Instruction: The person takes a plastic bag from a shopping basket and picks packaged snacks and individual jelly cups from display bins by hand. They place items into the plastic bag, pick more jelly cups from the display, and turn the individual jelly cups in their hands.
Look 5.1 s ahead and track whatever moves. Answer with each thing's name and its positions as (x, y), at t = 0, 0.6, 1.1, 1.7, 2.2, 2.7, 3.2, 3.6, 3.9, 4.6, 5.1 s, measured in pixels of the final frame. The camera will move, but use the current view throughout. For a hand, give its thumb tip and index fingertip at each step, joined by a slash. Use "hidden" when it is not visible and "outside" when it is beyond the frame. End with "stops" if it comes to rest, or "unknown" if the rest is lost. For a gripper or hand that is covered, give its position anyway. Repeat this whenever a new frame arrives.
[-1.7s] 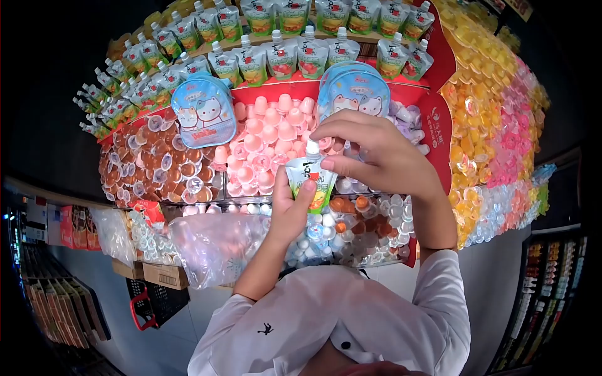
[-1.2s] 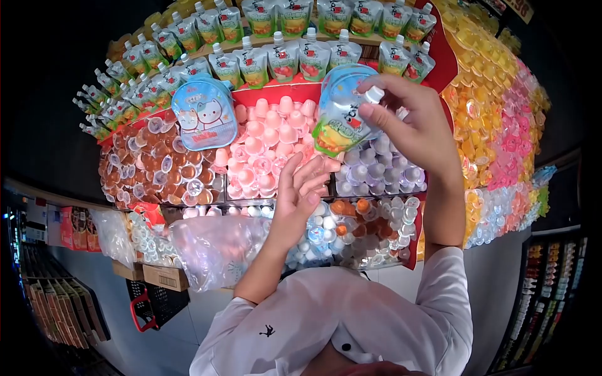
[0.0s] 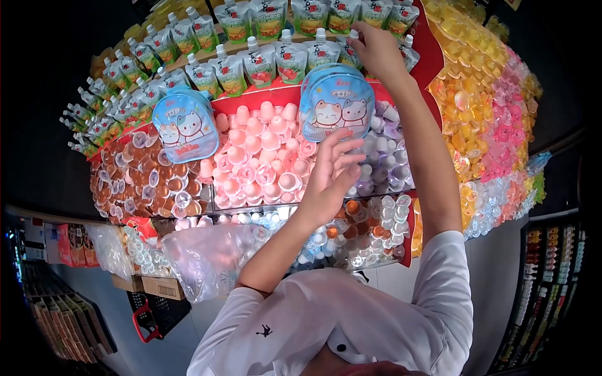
clear plastic bag: (213, 258) (213, 258) (213, 258) (213, 258) (213, 258) (208, 252) (228, 249) (236, 246) stops
left hand: (358, 167)/(346, 130) (334, 226)/(325, 185) (283, 289)/(281, 259) (271, 316)/(264, 294) (172, 308)/(176, 291) (185, 282)/(189, 271) (208, 268)/(210, 266) (212, 263)/(213, 253) (215, 261)/(213, 248) (212, 261)/(215, 255) (216, 259)/(213, 249)
right hand: (349, 39)/(354, 25) (362, 55)/(364, 35) (333, 274)/(331, 264) (302, 313)/(296, 304) (211, 307)/(204, 302) (209, 279)/(204, 270) (209, 263)/(209, 259) (217, 257)/(209, 247) (220, 260)/(207, 246) (224, 255)/(225, 248) (228, 264)/(214, 245)

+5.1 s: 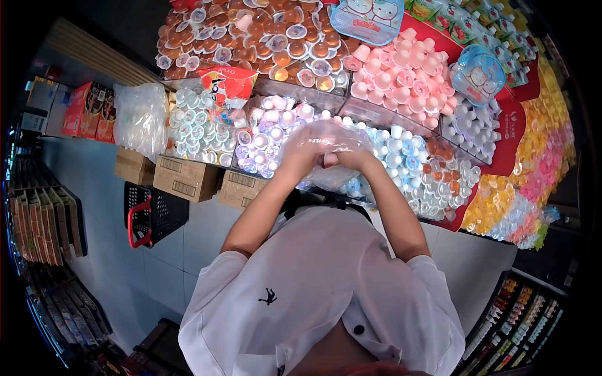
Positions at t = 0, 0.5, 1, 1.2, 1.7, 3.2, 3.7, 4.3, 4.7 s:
clear plastic bag: (327, 149) (329, 148) (330, 146) (329, 146) (329, 148) (302, 148) stops
pink jelly cup: hidden hidden hidden hidden hidden (446, 123) (420, 71) stops
pink jelly cup: hidden hidden hidden (320, 151) (311, 152) (415, 168) (397, 146) (407, 135) (419, 146)
left hand: (327, 147)/(333, 134) (331, 155)/(334, 148) (331, 148)/(333, 141) (324, 161)/(320, 154) (315, 162)/(313, 148) (414, 174)/(406, 158) (398, 156)/(393, 138) (409, 149)/(403, 129) (415, 164)/(408, 132)
right hand: (328, 160)/(320, 134) (326, 149)/(327, 127) (329, 144)/(324, 129) (324, 155)/(319, 140) (327, 150)/(324, 142) (441, 130)/(446, 113) (417, 77)/(425, 67) (422, 135)/(424, 117) (421, 154)/(421, 135)

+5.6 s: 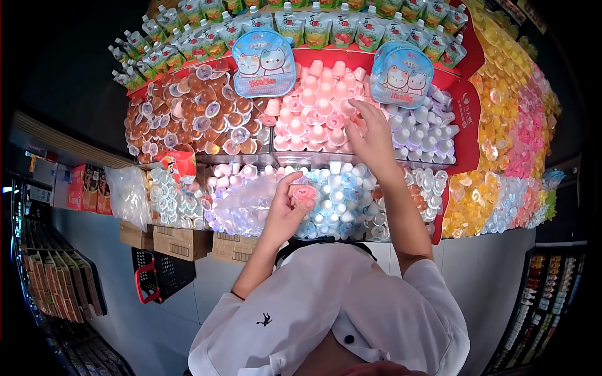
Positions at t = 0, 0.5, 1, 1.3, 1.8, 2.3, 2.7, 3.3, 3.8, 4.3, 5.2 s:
pink jelly cup: (304, 195) (311, 188) (349, 105) (330, 120) (323, 110) (322, 108) (315, 112) (301, 110) (346, 77) (338, 67) (331, 67)
pink jelly cup: hidden (296, 192) (298, 196) (292, 197) (295, 199) (297, 198) (294, 198) (291, 198) (287, 197) (287, 194) (295, 172)
left hand: (313, 201)/(301, 177) (316, 199)/(304, 178) (308, 203)/(304, 182) (300, 204)/(299, 185) (302, 204)/(302, 186) (305, 203)/(304, 185) unknown
right hand: (347, 125)/(349, 104) (333, 181)/(329, 164) (347, 111)/(352, 96) (331, 125)/(334, 111) (322, 115)/(327, 98) (321, 112)/(326, 96) (315, 120)/(321, 104) (304, 115)/(305, 101) (347, 72)/(351, 63) (339, 69)/(345, 63) (323, 95)/(327, 81)

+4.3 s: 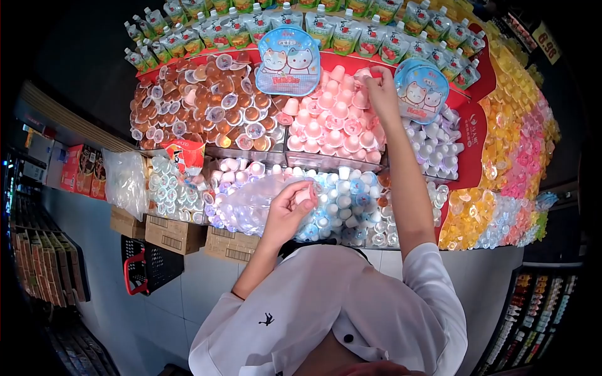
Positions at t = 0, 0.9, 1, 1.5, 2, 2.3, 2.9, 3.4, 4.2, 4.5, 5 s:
clear plastic bag: (252, 203) (252, 203) (252, 203) (252, 203) (252, 203) (252, 203) (252, 203) (252, 203) (269, 202) stops
pink jelly cup: (305, 196) (315, 174) (314, 171) (326, 141) (344, 81) (341, 83) (351, 91) hidden hidden hidden hidden
left hand: (312, 202)/(311, 182) (320, 178)/(315, 166) (316, 174)/(310, 167) (304, 173)/(304, 165) (287, 185)/(291, 178) (282, 187)/(288, 182) (279, 200)/(290, 195) (251, 227)/(255, 223) (266, 214)/(265, 193) (270, 219)/(268, 196) (273, 218)/(273, 200)
right hand: (364, 78)/(368, 73) (349, 102)/(353, 89) (335, 145)/(329, 125) (324, 154)/(321, 135) (340, 84)/(347, 74) (337, 87)/(342, 77) (345, 92)/(346, 82) (345, 158)/(340, 142) (279, 202)/(284, 199) (280, 198)/(284, 196) (290, 212)/(289, 204)

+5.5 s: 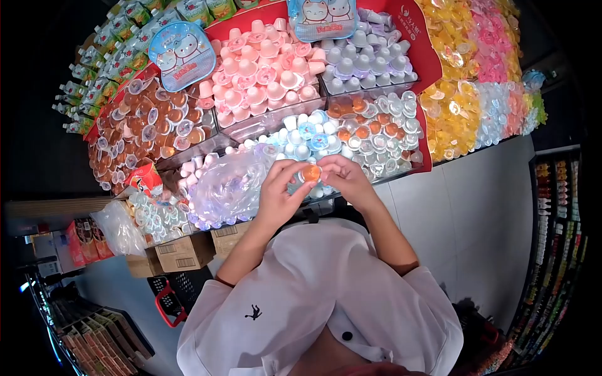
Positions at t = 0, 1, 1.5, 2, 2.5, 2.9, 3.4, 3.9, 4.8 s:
clear plastic bag: (229, 186) (229, 186) (229, 186) (229, 186) (229, 186) (235, 183) (246, 178) (246, 180) (251, 178)
orange jelly cup: (311, 173) (358, 135) (357, 134) (357, 133) (357, 133) (357, 133) hidden hidden hidden
left hand: (313, 185)/(307, 164) (370, 141)/(362, 128) (370, 140)/(367, 115) (367, 150)/(362, 125) (279, 192)/(267, 178) (227, 193)/(223, 181) (253, 184)/(252, 186) (265, 186)/(259, 179) (260, 188)/(254, 176)
right hand: (323, 176)/(317, 165) (380, 129)/(379, 125) (372, 117)/(371, 109) (372, 127)/(370, 116) (320, 154)/(312, 147) (265, 189)/(244, 180) (270, 185)/(264, 175) (265, 181)/(262, 168) (276, 187)/(270, 177)

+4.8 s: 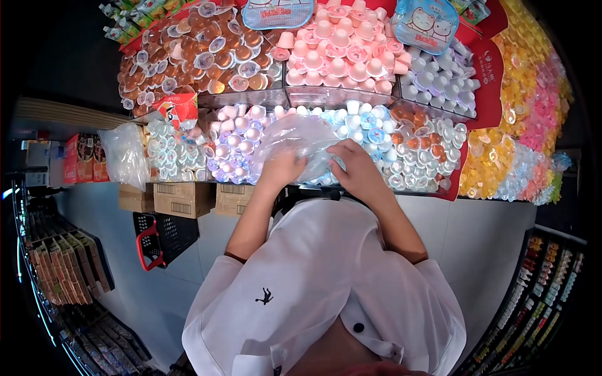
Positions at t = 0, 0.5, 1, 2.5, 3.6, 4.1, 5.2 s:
blue and white jelly cup: hidden hidden hidden hidden (360, 147) (373, 119) (356, 120)
blue and white jelly cup: hidden hidden hidden hidden (385, 157) (391, 118) (387, 107)
left hand: (306, 159)/(301, 144) (304, 157)/(297, 143) (298, 159)/(294, 142) (272, 144)/(272, 127) (363, 156)/(363, 143) (376, 126)/(373, 111) (313, 146)/(310, 142)
right hand: (333, 164)/(330, 152) (339, 154)/(335, 144) (314, 155)/(302, 145) (286, 148)/(289, 145) (383, 167)/(388, 153) (391, 125)/(396, 112) (389, 115)/(391, 102)

